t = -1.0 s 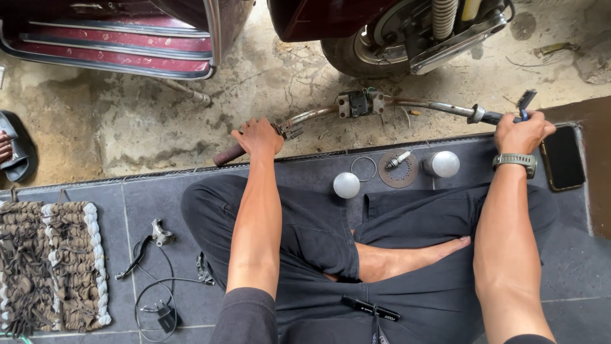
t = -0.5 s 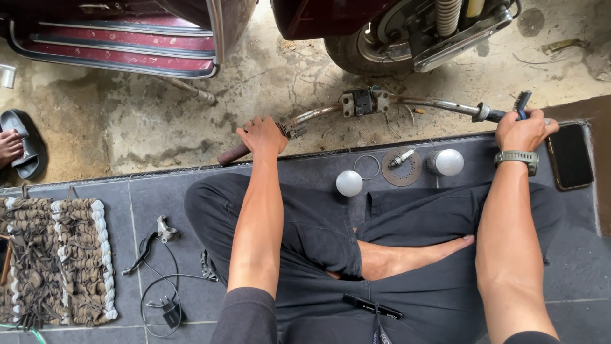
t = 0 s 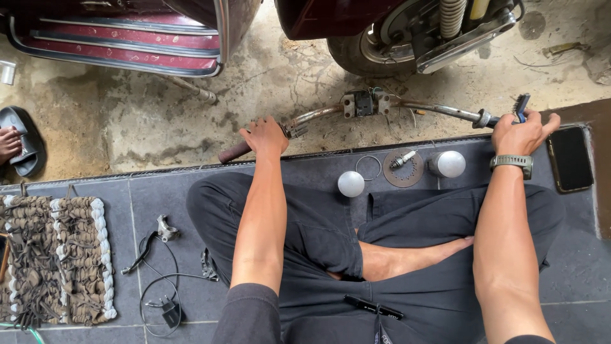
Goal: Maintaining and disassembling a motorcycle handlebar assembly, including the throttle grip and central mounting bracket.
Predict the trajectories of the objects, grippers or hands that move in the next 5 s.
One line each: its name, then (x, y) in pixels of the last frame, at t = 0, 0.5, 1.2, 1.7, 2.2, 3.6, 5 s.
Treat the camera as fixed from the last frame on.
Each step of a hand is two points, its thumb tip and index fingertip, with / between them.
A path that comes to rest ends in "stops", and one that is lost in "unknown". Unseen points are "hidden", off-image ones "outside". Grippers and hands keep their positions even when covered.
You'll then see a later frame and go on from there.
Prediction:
small blue-handled brush: (521, 110) (510, 117) (503, 115) (500, 106) (496, 103) (462, 108) (473, 113)
left hand: (276, 141)/(271, 126) (277, 140)/(270, 126) (275, 142)/(273, 133) (273, 142)/(278, 143) (277, 141)/(270, 123) (269, 141)/(260, 116) (299, 128)/(288, 102)
right hand: (516, 116)/(522, 113) (507, 126)/(513, 121) (501, 122)/(507, 119) (499, 112)/(503, 111) (495, 111)/(498, 110) (456, 114)/(464, 108) (463, 119)/(476, 106)

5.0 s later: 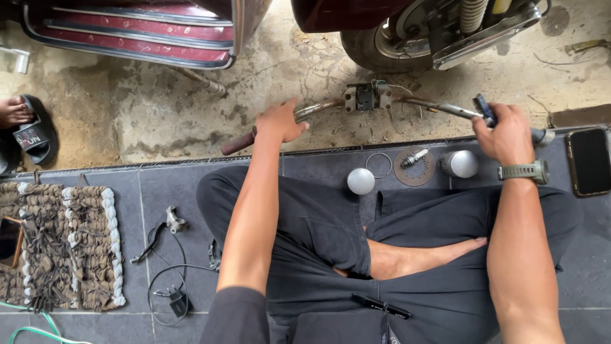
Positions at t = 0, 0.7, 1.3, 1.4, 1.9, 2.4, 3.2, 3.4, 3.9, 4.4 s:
small blue-handled brush: (487, 112) (459, 120) (460, 103) (460, 100) (457, 99) (460, 100) (446, 107) (408, 108) (392, 106) (340, 100)
left hand: (308, 124)/(298, 97) (290, 130)/(292, 134) (294, 120)/(294, 124) (295, 120)/(292, 123) (298, 119)/(295, 124) (309, 118)/(295, 108) (320, 94)/(323, 111) (323, 103)/(323, 100) (309, 103)/(304, 107) (259, 125)/(250, 114)
right hand: (477, 118)/(491, 105) (454, 130)/(461, 119) (464, 109)/(468, 112) (463, 107)/(467, 106) (460, 105)/(462, 104) (455, 109)/(462, 101) (444, 116)/(451, 122) (401, 118)/(404, 118) (383, 116)/(398, 98) (348, 106)/(345, 98)

